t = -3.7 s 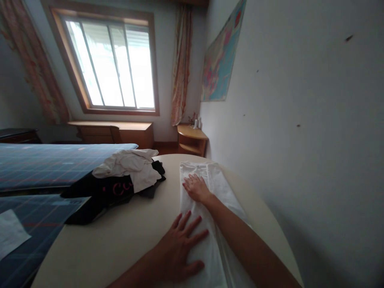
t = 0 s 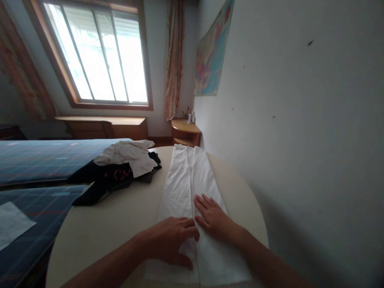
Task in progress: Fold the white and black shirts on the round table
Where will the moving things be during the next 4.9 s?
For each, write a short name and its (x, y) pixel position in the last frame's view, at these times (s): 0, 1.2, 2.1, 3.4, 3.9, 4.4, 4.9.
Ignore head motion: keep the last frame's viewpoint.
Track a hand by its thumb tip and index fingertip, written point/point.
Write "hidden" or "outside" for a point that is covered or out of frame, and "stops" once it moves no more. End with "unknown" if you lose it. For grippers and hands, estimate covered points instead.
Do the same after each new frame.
white shirt: (193, 206) (193, 204) (190, 192) (190, 225) (191, 222) (191, 204) (191, 203)
left hand: (191, 271)/(196, 247) (152, 248)/(169, 244) (170, 186)/(174, 176) (169, 221)/(172, 212) (168, 213)/(171, 210) (175, 177)/(178, 171) (174, 250)/(180, 231)
right hand: (196, 217)/(193, 200) (230, 260)/(208, 248) (209, 189)/(203, 180) (210, 217)/(209, 214) (213, 214)/(211, 214) (208, 179)/(204, 175) (207, 252)/(199, 228)

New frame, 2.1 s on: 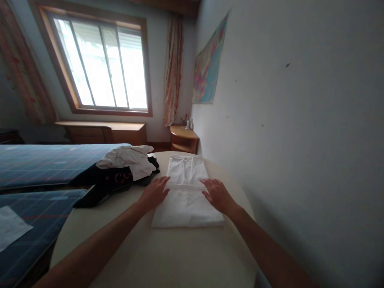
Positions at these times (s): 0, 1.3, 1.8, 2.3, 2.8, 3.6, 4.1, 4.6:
white shirt: (187, 194) (187, 226) (187, 223) (188, 207) (187, 204) (185, 232) (186, 232) (186, 223)
left hand: (168, 188)/(172, 179) (167, 221)/(169, 213) (166, 213)/(169, 211) (173, 180)/(176, 175) (171, 248)/(177, 230) (175, 222)/(179, 218) (168, 202)/(169, 198) (169, 170)/(169, 170)
right hand: (204, 191)/(199, 183) (206, 217)/(205, 215) (208, 214)/(206, 214) (204, 182)/(201, 178) (202, 249)/(195, 228) (201, 228)/(199, 228) (204, 204)/(205, 202) (204, 172)/(203, 172)

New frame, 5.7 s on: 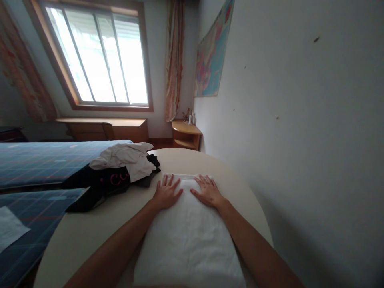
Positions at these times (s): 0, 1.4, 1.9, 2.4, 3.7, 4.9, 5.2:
white shirt: (188, 229) (187, 239) (193, 225) (193, 219) (189, 239) (189, 238) (189, 230)
left hand: (181, 190)/(179, 180) (179, 203)/(181, 191) (197, 239)/(201, 210) (195, 223)/(200, 207) (176, 198)/(176, 187) (162, 188)/(163, 185) (165, 178)/(164, 179)
right hand: (190, 190)/(195, 178) (185, 217)/(183, 196) (190, 195)/(191, 182) (189, 188)/(192, 178) (195, 199)/(197, 188) (212, 192)/(210, 187) (211, 181)/(210, 175)

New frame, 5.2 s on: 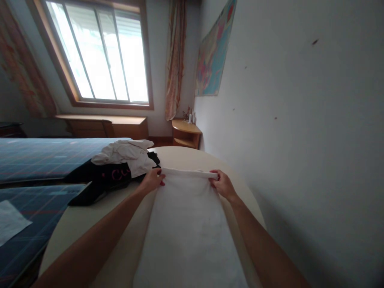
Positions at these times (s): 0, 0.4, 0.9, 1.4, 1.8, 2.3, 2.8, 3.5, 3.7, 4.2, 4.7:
white shirt: (188, 226) (190, 213) (190, 224) (189, 228) (188, 228) (188, 228) (186, 227) (209, 196) (220, 186) (226, 172) (225, 172)
left hand: (166, 175)/(165, 176) (170, 167)/(167, 166) (155, 223)/(155, 217) (147, 253)/(154, 241) (175, 215)/(178, 204) (183, 215)/(183, 197) (173, 203)/(171, 191) (165, 196)/(166, 189) (168, 202)/(167, 192) stops
right hand: (210, 179)/(209, 173) (218, 174)/(216, 167) (229, 220)/(227, 215) (239, 258)/(227, 249) (203, 238)/(202, 226) (186, 223)/(190, 201) (180, 244)/(183, 209) (189, 201)/(192, 188) (198, 182)/(203, 175) (206, 166)/(212, 163) (201, 170)/(207, 164)

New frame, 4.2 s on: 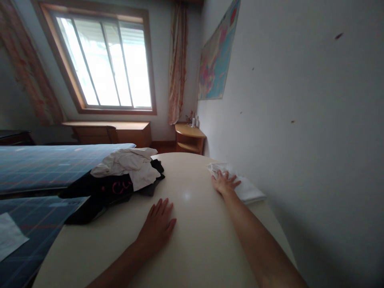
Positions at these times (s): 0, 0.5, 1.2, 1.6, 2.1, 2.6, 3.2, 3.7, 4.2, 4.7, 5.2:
white shirt: (130, 165) (130, 165) (130, 165) (130, 165) (132, 166) (171, 196) (176, 201) (179, 208) (180, 221) (183, 226) (185, 223)
left hand: (173, 220)/(173, 206) (173, 219)/(173, 205) (173, 219)/(172, 205) (152, 178)/(151, 166) (143, 166)/(142, 160) (186, 214)/(189, 206) (185, 212)/(184, 197) (176, 209)/(172, 192) (169, 197)/(169, 198) (170, 199)/(168, 193) (173, 223)/(171, 202)
right hand: (213, 175)/(220, 171) (208, 180)/(215, 173) (205, 198)/(216, 187) (207, 199)/(211, 190) (208, 199)/(210, 190) (198, 225)/(193, 202) (200, 196)/(199, 196) (199, 210)/(196, 205) (205, 203)/(205, 185) (212, 193)/(209, 193) (204, 212)/(204, 200)

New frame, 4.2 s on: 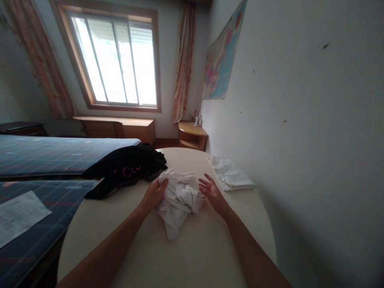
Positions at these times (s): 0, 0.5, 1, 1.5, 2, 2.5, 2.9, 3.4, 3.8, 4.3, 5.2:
white shirt: (179, 199) (181, 203) (183, 202) (184, 187) (185, 184) (186, 190) (187, 188) (187, 189) (189, 185) (189, 188) (186, 189)
left hand: (170, 180)/(171, 183) (172, 182)/(170, 178) (173, 202)/(172, 186) (162, 181)/(154, 172) (159, 176)/(157, 176) (171, 190)/(164, 175) (162, 180)/(161, 173) (181, 199)/(184, 193) (163, 179)/(155, 164) (179, 199)/(184, 195) (169, 187)/(171, 180)
right hand: (201, 187)/(203, 174) (208, 180)/(206, 181) (200, 194)/(200, 187) (209, 186)/(218, 175) (221, 177)/(222, 179) (204, 191)/(213, 177) (218, 178)/(219, 176) (208, 190)/(210, 174) (221, 177)/(222, 173) (214, 179)/(214, 185) (202, 192)/(205, 183)

